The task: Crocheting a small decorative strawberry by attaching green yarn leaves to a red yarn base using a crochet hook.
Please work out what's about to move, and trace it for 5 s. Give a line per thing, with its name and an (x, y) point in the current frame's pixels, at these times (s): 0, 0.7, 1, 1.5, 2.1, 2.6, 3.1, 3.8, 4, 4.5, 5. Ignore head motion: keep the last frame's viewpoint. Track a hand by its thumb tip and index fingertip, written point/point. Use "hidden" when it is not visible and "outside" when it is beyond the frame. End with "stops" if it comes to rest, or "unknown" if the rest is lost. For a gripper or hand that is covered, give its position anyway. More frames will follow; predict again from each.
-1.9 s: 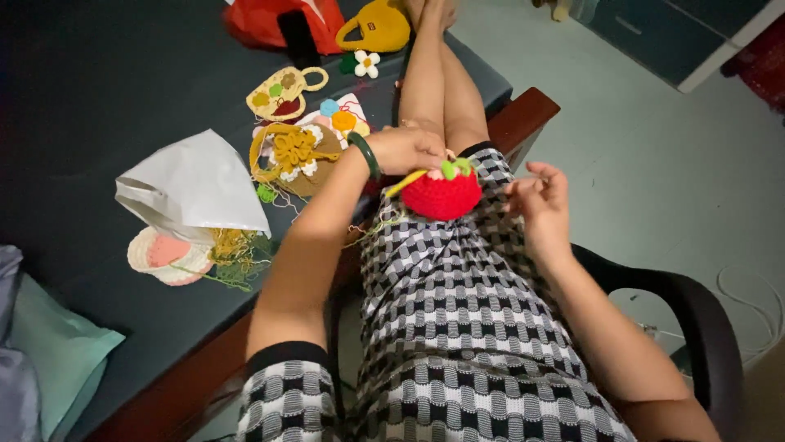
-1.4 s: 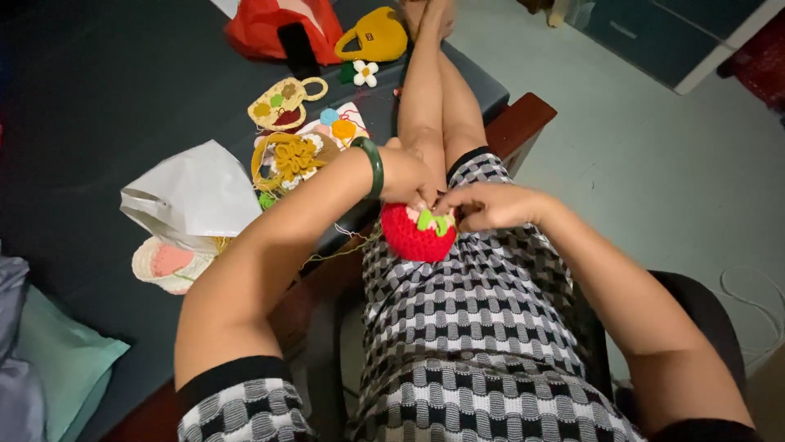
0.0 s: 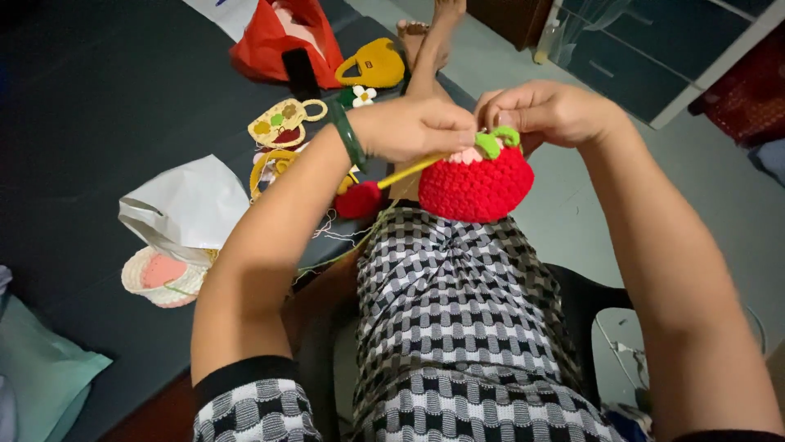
red crocheted strawberry with green leaves: (475, 179) (454, 217) (445, 223) (445, 225) (445, 229) (451, 228) stops
yellow-handled crochet hook: (410, 171) (448, 237) (465, 219) (468, 231) (474, 233) (473, 233) (476, 234) (474, 236) stops
green yarn strand: (362, 239) (337, 243) (337, 243) (337, 249) (335, 253) (338, 251) (338, 250) (335, 250) (331, 253) (316, 254) (339, 248)
left hand: (473, 142)/(448, 154) (461, 193)/(454, 204) (443, 214)/(456, 216) (446, 224)/(451, 222) (419, 203)/(422, 209) (445, 240)/(442, 227) (426, 214)/(431, 199) (444, 228)/(449, 235) (438, 236)/(438, 238) (425, 220)/(435, 208) (451, 229)/(472, 196)
right hand: (498, 118)/(498, 142) (435, 240)/(465, 201) (472, 238)/(479, 204) (469, 236)/(465, 218) (473, 239)/(468, 221) (474, 240)/(469, 222) (477, 238)/(473, 222) (476, 241)/(472, 224) (474, 242)/(470, 224) stops

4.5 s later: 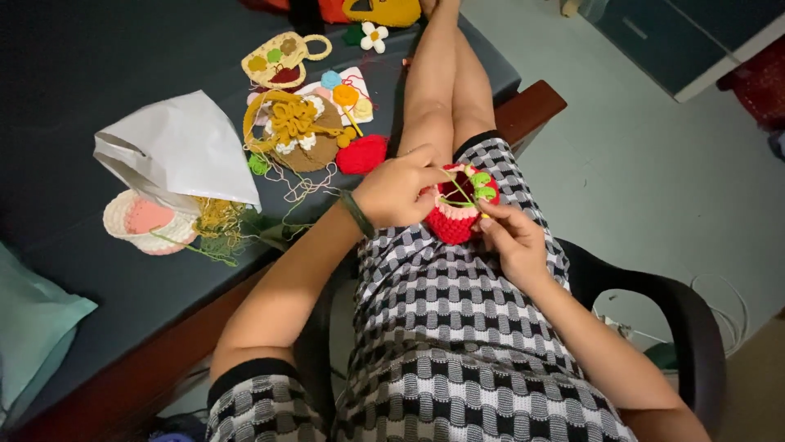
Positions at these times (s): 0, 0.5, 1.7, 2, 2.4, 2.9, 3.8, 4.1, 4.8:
red crocheted strawberry with green leaves: (460, 206) (464, 210) (463, 209) (468, 209) (467, 211) (465, 213) (465, 201) (471, 200) (470, 222)
yellow-handled crochet hook: (485, 216) (484, 218) (482, 212) (484, 209) (483, 211) (483, 212) (485, 211) (487, 214) (495, 237)
green yarn strand: (313, 225) (340, 221) (344, 221) (345, 220) (343, 221) (343, 220) (351, 217) stops
left hand: (435, 195)/(448, 181) (465, 207)/(493, 173) (448, 194)/(464, 171) (441, 209)/(457, 205) (446, 210)/(464, 199) (459, 205)/(488, 200) (473, 207)/(468, 183) (476, 210)/(467, 179) (465, 233)/(470, 195)
right hand: (483, 223)/(482, 204) (485, 223)/(479, 204) (485, 218)/(477, 195) (490, 218)/(481, 194) (488, 218)/(481, 195) (488, 216)/(480, 194) (488, 215)/(482, 191) (492, 219)/(485, 196) (498, 244)/(495, 230)

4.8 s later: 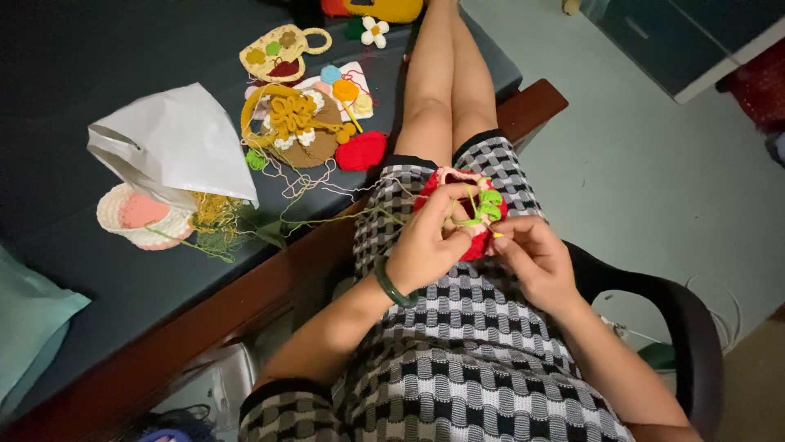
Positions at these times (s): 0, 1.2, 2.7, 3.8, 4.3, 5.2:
red crocheted strawberry with green leaves: (472, 219) (467, 246) (470, 254) (473, 254) (477, 259) (466, 253)
yellow-handled crochet hook: (497, 235) (498, 250) (501, 248) (499, 251) (503, 254) (499, 245)
green yarn strand: (356, 215) (350, 217) (343, 232) (344, 232) (347, 233) (344, 244)
left hand: (467, 230)/(473, 191) (458, 240)/(480, 205) (480, 244)/(482, 204) (459, 249)/(485, 218) (475, 258)/(493, 227) (485, 243)/(486, 204)
right hand: (500, 241)/(497, 227) (507, 254)/(498, 248) (499, 255)/(499, 238) (505, 266)/(502, 265) (509, 263)/(490, 243) (503, 252)/(505, 229)

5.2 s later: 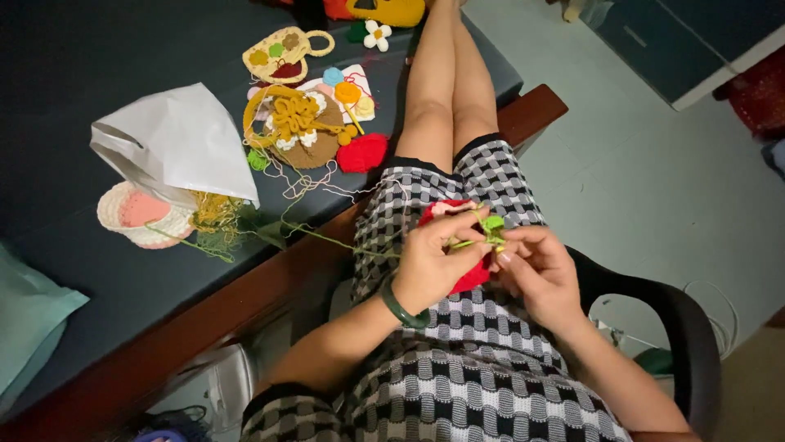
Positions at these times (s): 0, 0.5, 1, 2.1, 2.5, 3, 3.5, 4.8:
red crocheted strawberry with green leaves: (467, 255) (476, 260) (476, 260) (476, 263) (476, 265) (477, 267) (467, 249) (474, 270)
yellow-handled crochet hook: (499, 248) (504, 253) (514, 261) (511, 252) (519, 257) (512, 262) stops
left hand: (486, 245)/(487, 207) (481, 250)/(488, 215) (476, 250)/(490, 220) (483, 257)/(487, 201) (477, 257)/(485, 208) (486, 261)/(501, 216) (487, 246)/(500, 230) (481, 256)/(497, 214)
right hand: (503, 254)/(505, 232) (508, 263)/(504, 252) (514, 269)/(501, 258) (511, 258)/(514, 237) (518, 266)/(518, 238) (520, 269)/(496, 245) (515, 254)/(506, 236) (520, 271)/(497, 237)

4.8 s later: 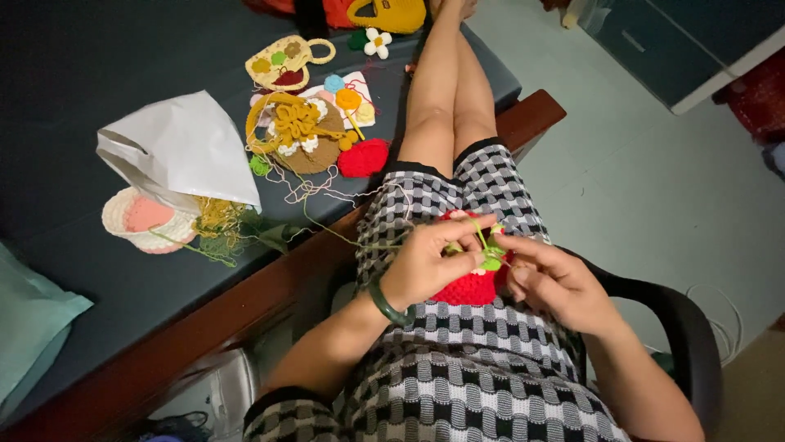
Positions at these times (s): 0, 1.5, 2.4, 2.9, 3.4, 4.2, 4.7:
left hand: (479, 259)/(495, 217) (476, 254)/(489, 216) (490, 262)/(495, 214) (478, 259)/(491, 223) (477, 261)/(495, 221) (494, 261)/(496, 222) (481, 263)/(492, 238)
right hand: (518, 273)/(495, 241) (516, 274)/(507, 240) (512, 261)/(510, 241) (513, 274)/(525, 239) (518, 281)/(503, 240) (511, 261)/(510, 238) (517, 272)/(524, 234)

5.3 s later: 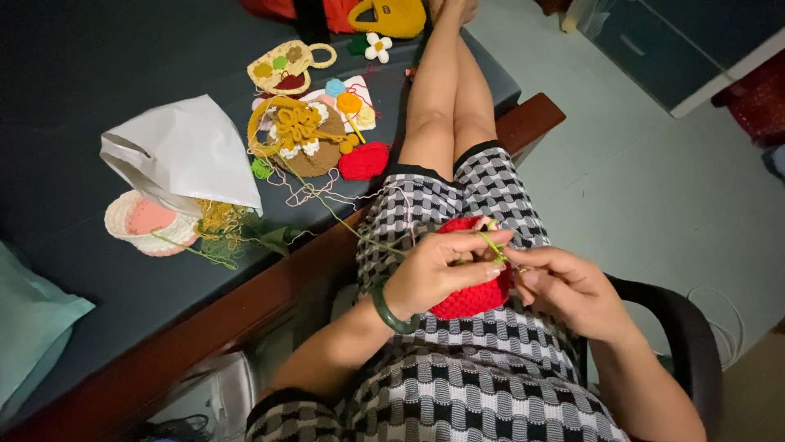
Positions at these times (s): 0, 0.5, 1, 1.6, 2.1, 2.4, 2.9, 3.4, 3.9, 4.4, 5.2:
red crocheted strawberry with green leaves: (472, 282) (474, 277) (471, 278) (467, 278) (469, 278) (468, 278) (470, 279) (452, 259) (452, 249) (427, 227) (443, 242)
yellow-handled crochet hook: (520, 271) (510, 260) (521, 262) (506, 280) (511, 267) (512, 267) (517, 274) (481, 240) (484, 243) (493, 255) (501, 250)
left hand: (497, 274)/(511, 235) (491, 262)/(490, 259) (475, 265)/(489, 247) (461, 273)/(498, 248) (467, 267)/(498, 236) (465, 268)/(498, 238) (481, 270)/(500, 252) (450, 226)/(456, 225) (459, 236)/(474, 214) (477, 237)/(477, 232) (469, 237)/(473, 207)
right hand: (525, 277)/(502, 254) (516, 262)/(509, 245) (518, 275)/(524, 237) (516, 290)/(490, 262) (509, 278)/(505, 239) (515, 274)/(508, 236) (528, 281)/(511, 246) (487, 245)/(462, 226) (494, 253)/(472, 234) (493, 244)/(486, 228) (498, 258)/(502, 225)

